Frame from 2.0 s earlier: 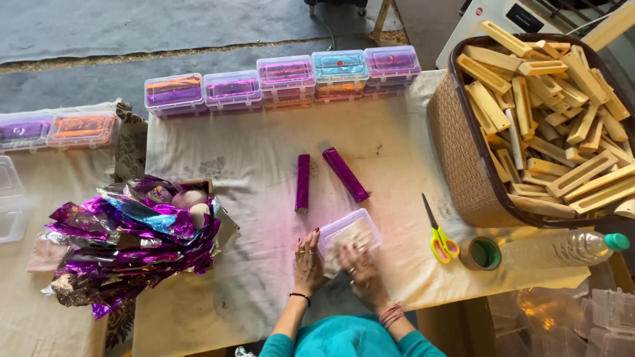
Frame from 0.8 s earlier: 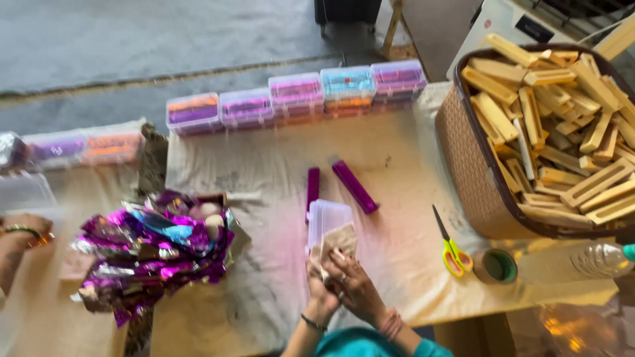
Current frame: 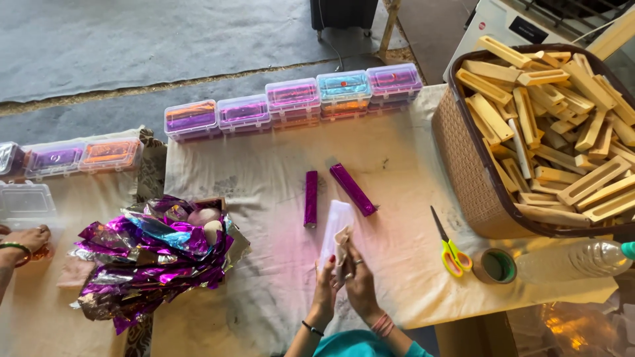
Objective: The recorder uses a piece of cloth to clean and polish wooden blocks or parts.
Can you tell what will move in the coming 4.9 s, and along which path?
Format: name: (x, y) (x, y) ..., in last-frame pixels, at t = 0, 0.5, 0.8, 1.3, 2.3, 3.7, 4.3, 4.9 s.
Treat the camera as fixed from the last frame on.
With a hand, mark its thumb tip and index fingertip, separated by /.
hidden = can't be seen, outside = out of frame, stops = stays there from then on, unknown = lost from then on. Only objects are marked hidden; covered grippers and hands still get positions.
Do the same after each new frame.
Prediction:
clear plastic box with hinged lid: (335, 236) (344, 262) (343, 264) (366, 283) (362, 278) (348, 256) (360, 265) (362, 265)
pale peach cloth: (342, 248) (372, 240) (372, 245) (375, 243) (355, 232) (390, 237) (421, 226) (421, 226)
purple foil-wrapped block: (352, 189) (352, 189) (352, 189) (352, 189) (352, 189) (352, 189) (352, 189) (337, 187)
left hand: (330, 261)/(330, 254) (331, 267)/(329, 256) (338, 273)/(311, 243) (352, 320)/(329, 248) (360, 319)/(350, 256) (348, 294)/(318, 249) (347, 307)/(334, 266) (348, 305)/(338, 266)
right hand: (348, 263)/(348, 239) (373, 251)/(366, 240) (378, 247)/(370, 240) (376, 242)/(369, 232) (369, 257)/(360, 247) (402, 243)/(401, 234) (371, 195)/(373, 189) (348, 193)/(350, 188)

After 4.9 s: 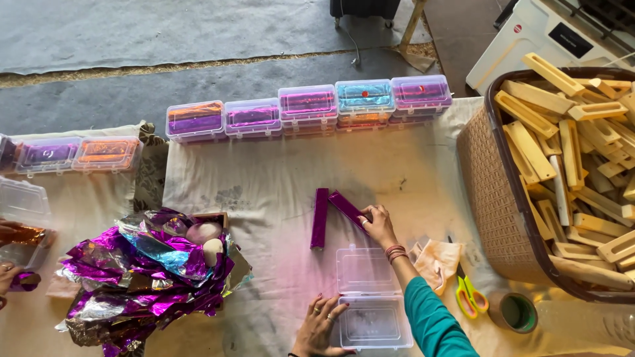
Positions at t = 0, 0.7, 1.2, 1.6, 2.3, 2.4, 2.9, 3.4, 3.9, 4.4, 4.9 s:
clear plastic box with hinged lid: (372, 305) (373, 304) (374, 304) (360, 288) (366, 298) (367, 300) (366, 296) (369, 290) (371, 277) (369, 265) (369, 265)
purple foil-wrapped block: (349, 210) (353, 214) (354, 222) (364, 291) (367, 316) (367, 324) (368, 328) (367, 303) stops
left hand: (353, 351)/(345, 303) (356, 351)/(345, 302) (356, 349)/(346, 302) (353, 332)/(327, 284) (352, 333)/(331, 285) (352, 334)/(333, 290) (351, 333)/(332, 287) (348, 326)/(340, 306) (346, 315)/(340, 292) (329, 245)/(316, 229) (325, 232)/(313, 224)
right hand: (360, 217)/(364, 211) (362, 226)/(366, 216) (369, 234)/(370, 218) (384, 297)/(378, 280) (378, 308)/(369, 294) (376, 308)/(365, 297) (375, 311)/(367, 301) (407, 282)/(404, 276) (401, 292)/(404, 282) (423, 285)/(413, 281) (420, 286)/(414, 281)

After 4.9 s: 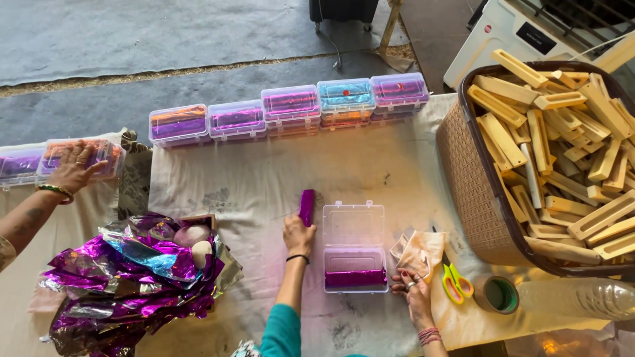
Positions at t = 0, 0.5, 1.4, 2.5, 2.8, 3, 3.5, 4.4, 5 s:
clear plastic box with hinged lid: (354, 254) (354, 254) (354, 254) (349, 251) (347, 252) (347, 252) (342, 251) (341, 253) (351, 268)
purple foil-wrapped block: (306, 213) (319, 263) (353, 287) (347, 257) (345, 258) (344, 257) stops
left hand: (312, 227)/(300, 219) (319, 272)/(324, 264) (340, 294)/(348, 271) (340, 291)/(320, 260) (336, 266)/(334, 252) (335, 266)/(332, 251) (332, 268)/(329, 251) (335, 267)/(309, 243) (340, 279)/(325, 257)
right hand: (406, 274)/(400, 270) (351, 260)/(342, 255) (367, 291)/(361, 276) (362, 251)/(356, 246) (359, 254)/(353, 249) (361, 264)/(352, 248) (355, 259)/(347, 246) (367, 272)/(371, 249) (407, 257)/(389, 251)

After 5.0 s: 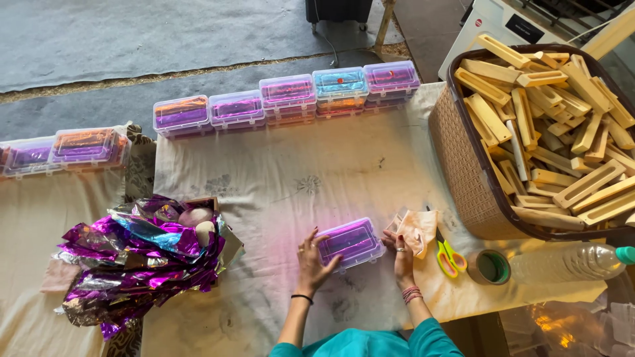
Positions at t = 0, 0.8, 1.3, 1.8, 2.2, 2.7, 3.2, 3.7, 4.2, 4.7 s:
clear plastic box with hinged lid: (349, 245) (347, 243) (347, 218) (338, 211) (260, 116) (231, 94) (232, 85) (240, 81) stops
purple foil-wrapped block: (352, 251) (352, 251) (352, 251) (343, 227) (268, 138) (233, 115) (232, 107) (235, 99) hidden hidden
purple foil-wrapped block: (347, 238) (347, 238) (347, 238) (343, 214) (260, 125) (230, 104) (231, 96) (234, 89) hidden hidden
left hand: (339, 255)/(325, 235) (330, 258)/(310, 242) (332, 240)/(319, 229) (326, 232)/(328, 234) (251, 152)/(250, 149) (220, 123)/(216, 128) (217, 114)/(218, 124) (307, 191)/(282, 173) (328, 245)/(321, 225) (321, 249)/(315, 233)
right hand: (402, 234)/(386, 230) (372, 252)/(377, 236) (371, 234)/(378, 223) (370, 232)/(377, 221) (366, 240)/(377, 221) (365, 241)/(377, 223) (362, 241)/(373, 225) (362, 242)/(374, 227) (367, 241)/(376, 226) (434, 191)/(436, 183)

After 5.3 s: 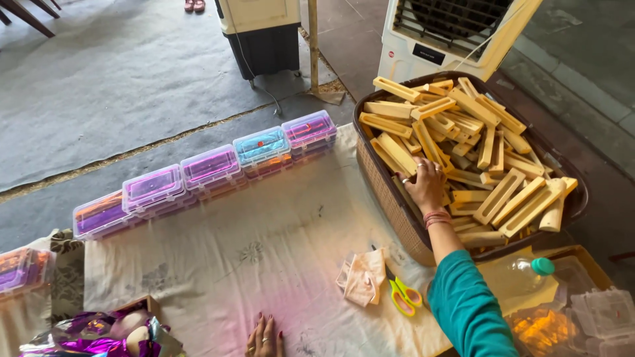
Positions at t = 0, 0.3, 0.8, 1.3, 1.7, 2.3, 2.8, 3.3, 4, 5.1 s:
pale peach cloth: (362, 276) (362, 276) (362, 276) (362, 276) (362, 276) (362, 276) (362, 276) (335, 281) (279, 309) (284, 276)
slotted wooden block: (399, 154) (402, 154) (405, 155) (403, 162) (379, 221) (282, 283) (272, 280) (277, 285) (283, 286) (295, 289)
slotted wooden block: (388, 160) (388, 160) (388, 160) (395, 170) (342, 218) (246, 302) (222, 308) (221, 321) stops
left hand: (280, 331)/(269, 317) (280, 331)/(270, 316) (277, 331)/(268, 316) (275, 332)/(265, 316) (275, 331)/(264, 314) (279, 323)/(264, 305) (259, 325)/(234, 310) (290, 302)/(269, 288) (282, 308)/(292, 303) (293, 318)/(295, 302)
right hand: (399, 173)/(416, 156) (404, 172)/(421, 163) (415, 169)/(425, 159) (413, 176)/(415, 168) (382, 242)/(384, 236) (295, 300)/(300, 296) (305, 291)/(309, 279) (338, 290)/(338, 285) (290, 316)/(289, 308) (290, 285)/(293, 264)

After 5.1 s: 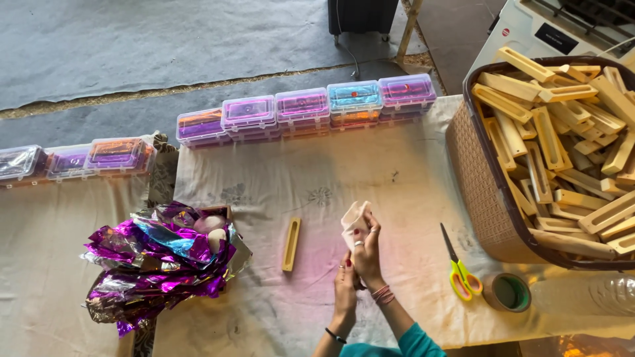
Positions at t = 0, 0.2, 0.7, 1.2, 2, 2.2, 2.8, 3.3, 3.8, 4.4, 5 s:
pale peach cloth: (355, 222) (333, 240) (329, 225) (346, 210) (333, 220) (353, 216) (335, 217) (349, 216) (363, 218) (373, 209) (348, 227)
slotted wooden block: (354, 241) (330, 225) (336, 216) (349, 249) (338, 228) (355, 257) (322, 200) (345, 244) (357, 249) (357, 247) (337, 230)
left hand: (349, 265)/(351, 253) (323, 247)/(328, 233) (334, 243)/(334, 228) (331, 246)/(341, 241) (323, 230)/(334, 225) (344, 259)/(351, 246) (329, 221)/(308, 207) (343, 257)/(333, 238) (346, 271)/(357, 275) (364, 264)/(354, 238) (334, 239)/(347, 246)
right hand: (359, 232)/(365, 214) (339, 252)/(338, 232) (340, 228)/(334, 221) (367, 214)/(355, 210) (342, 228)/(332, 224) (368, 215)/(356, 213) (338, 223)/(327, 212) (357, 219)/(344, 220) (374, 212)/(353, 217) (376, 212)/(373, 209) (352, 222)/(359, 213)

